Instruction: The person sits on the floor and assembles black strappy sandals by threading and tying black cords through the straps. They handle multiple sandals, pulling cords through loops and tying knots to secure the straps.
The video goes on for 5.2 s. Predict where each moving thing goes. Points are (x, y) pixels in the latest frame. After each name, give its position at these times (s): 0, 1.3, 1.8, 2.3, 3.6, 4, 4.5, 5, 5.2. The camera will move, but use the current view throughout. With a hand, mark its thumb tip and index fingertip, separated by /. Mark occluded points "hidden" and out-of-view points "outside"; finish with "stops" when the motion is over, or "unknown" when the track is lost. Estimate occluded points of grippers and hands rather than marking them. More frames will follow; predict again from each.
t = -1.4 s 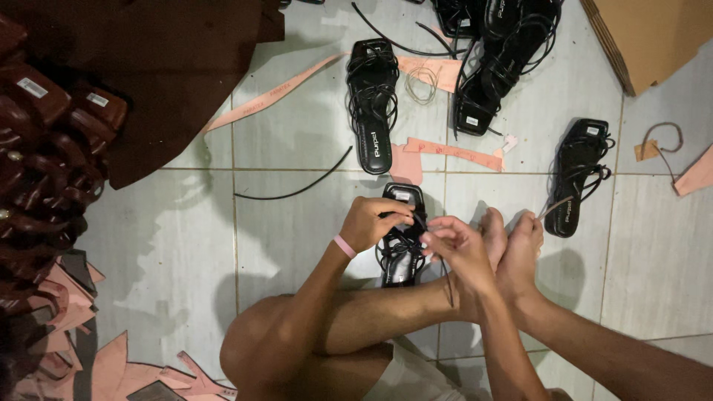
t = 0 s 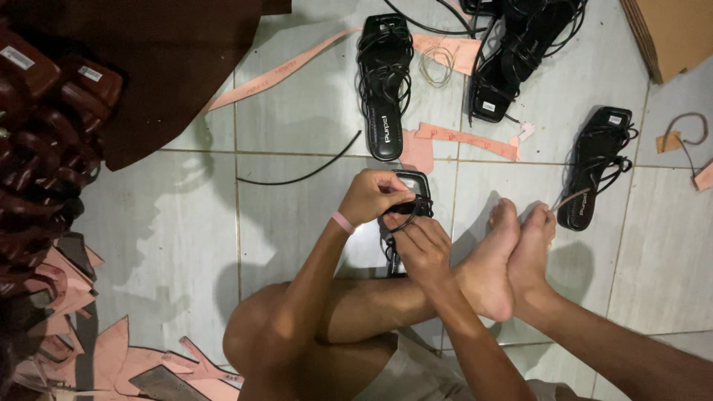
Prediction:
black cord: (403, 222) (414, 201) (434, 229) (445, 220) (424, 227) (422, 227) (422, 229) stops
left hand: (411, 195)/(407, 195) (408, 194)/(408, 194) (406, 194)/(404, 193) (406, 194)/(403, 192) (403, 190)/(400, 189) (410, 205)/(418, 186) (407, 202)/(409, 192) (406, 211)/(410, 187) (407, 205)/(410, 191)
right hand: (396, 228)/(388, 217) (417, 204)/(420, 192) (454, 247)/(456, 241) (448, 245)/(460, 226) (431, 240)/(433, 234) (431, 236)/(428, 229) (433, 241)/(433, 235) stops

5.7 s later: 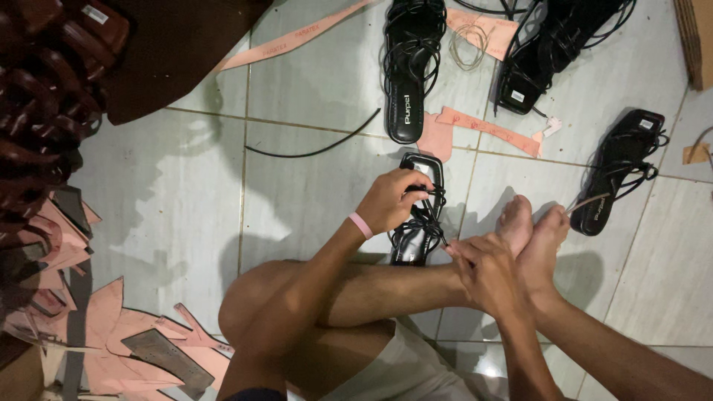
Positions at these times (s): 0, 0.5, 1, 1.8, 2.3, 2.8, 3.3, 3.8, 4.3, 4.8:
black cord: (440, 232) (464, 220) (458, 218) (457, 218) (438, 201) (436, 195) (428, 191) (420, 186) (417, 182) (407, 187)
left hand: (423, 194)/(428, 185) (423, 196)/(425, 180) (424, 192)/(427, 180) (421, 195)/(426, 179) (419, 195)/(423, 180) (421, 193)/(428, 180) (421, 195)/(426, 174) (413, 185)/(420, 173) (397, 175)/(399, 172) (372, 190)/(396, 174)
right hand: (451, 253)/(453, 245) (490, 238)/(482, 227) (527, 213)/(522, 207) (490, 208)/(505, 199) (445, 197)/(444, 187) (444, 199)/(443, 189) (437, 193)/(433, 180) (420, 199)/(429, 175) stops

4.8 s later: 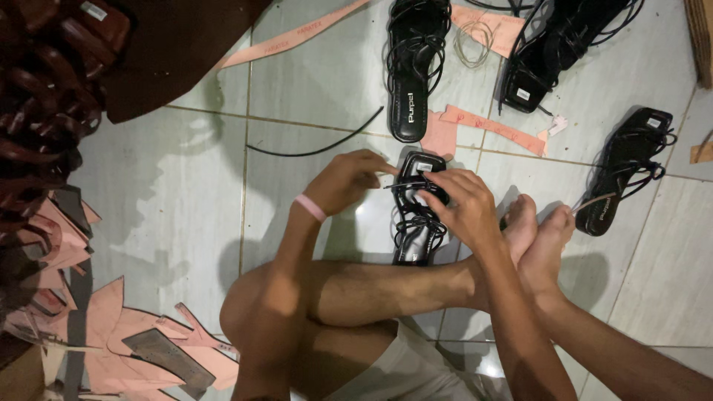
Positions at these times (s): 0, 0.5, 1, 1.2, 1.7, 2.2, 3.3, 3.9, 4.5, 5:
black cord: (405, 185) (419, 188) (427, 191) (421, 188) (422, 183) (420, 180) (423, 185) (428, 183) stops
left hand: (370, 188)/(395, 172) (392, 193)/(419, 185) (418, 194)/(433, 191) (410, 192)/(413, 186) (412, 187)/(410, 188) (399, 186)/(419, 183) (414, 185)/(414, 174) (422, 192)/(425, 174) (421, 199)/(421, 180) (425, 190)/(420, 178)
right hand: (423, 193)/(429, 175) (425, 193)/(429, 176) (430, 194)/(434, 178) (427, 194)/(435, 178) (425, 192)/(433, 177) (426, 193)/(431, 173) (427, 193)/(424, 173) (438, 190)/(434, 175) (439, 186)/(434, 178) (439, 181)/(435, 177)

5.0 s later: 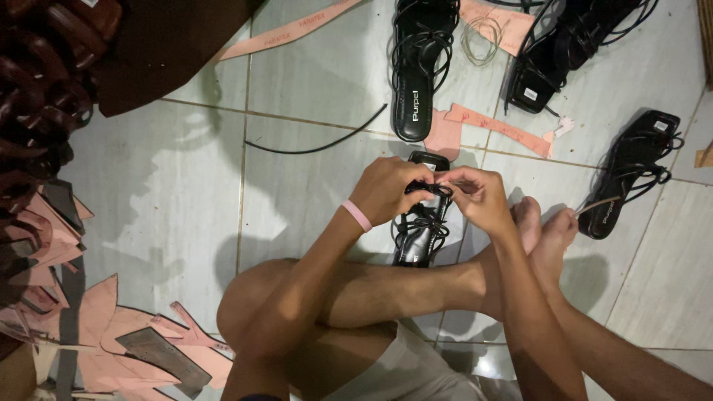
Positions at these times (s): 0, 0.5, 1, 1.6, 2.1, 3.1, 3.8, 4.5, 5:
left hand: (431, 197)/(427, 184) (423, 184)/(421, 184) (420, 181)/(419, 182) (433, 184)/(427, 178) (430, 178)/(420, 178) (425, 177)/(421, 177) (430, 194)/(431, 171) (428, 189)/(440, 178) (444, 175)/(436, 174)
right hand: (445, 186)/(441, 182) (452, 185)/(449, 172) (428, 193)/(435, 183) (438, 197)/(443, 190) (446, 199)/(442, 198) (429, 195)/(435, 181) (442, 196)/(441, 191) (442, 194)/(442, 191) (451, 198)/(452, 194)

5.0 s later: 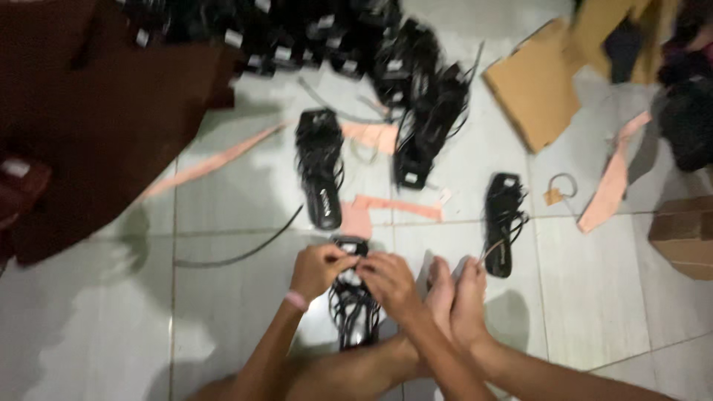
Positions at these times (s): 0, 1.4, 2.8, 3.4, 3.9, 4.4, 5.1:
left hand: (355, 256)/(349, 257) (357, 261)/(360, 250) (353, 254)/(348, 256) (354, 253)/(348, 256) (357, 262)/(360, 247) (357, 262)/(360, 248) (355, 259)/(354, 249)
right hand: (363, 274)/(362, 269) (368, 268)/(374, 250) (358, 266)/(361, 268) (358, 268)/(364, 270) (364, 263)/(365, 268) (363, 262)/(365, 265) (366, 275)/(372, 275)

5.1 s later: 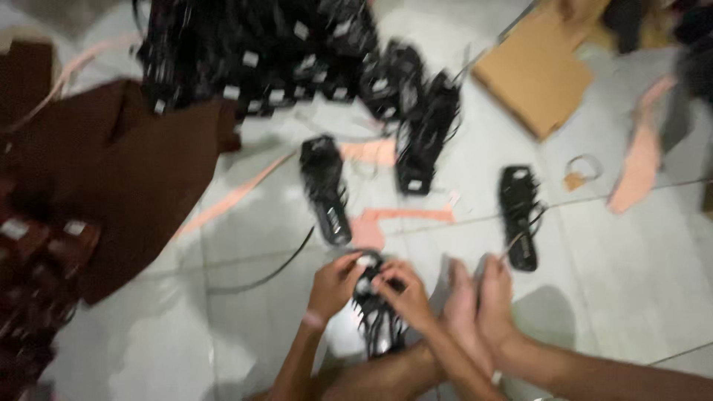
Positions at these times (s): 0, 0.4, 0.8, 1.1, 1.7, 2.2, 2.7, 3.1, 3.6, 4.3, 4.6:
black cord: (371, 270) (365, 275) (362, 278) (359, 278) (360, 274) (362, 277) (364, 272) (359, 274) (361, 282) stops
black strappy sandal: (377, 304) (371, 308) (366, 307) (361, 302) stops
left hand: (362, 269)/(361, 260) (362, 271)/(357, 273) (359, 276)/(353, 276) (356, 284)/(354, 260) (363, 298)/(357, 256) (361, 284)/(356, 262) (358, 277)/(356, 275) (358, 272)/(354, 274) (358, 278)/(353, 281) (360, 271)/(355, 277) (357, 271)/(349, 278)
right hand: (375, 283)/(381, 283) (365, 280)/(368, 273) (366, 287)/(367, 274) (371, 289)/(372, 272) (369, 284)/(364, 265) (373, 279)/(372, 272) (367, 281)/(368, 267) (358, 281)/(359, 270) (362, 287)/(366, 277) (366, 281)/(367, 279) (372, 280)/(370, 283)

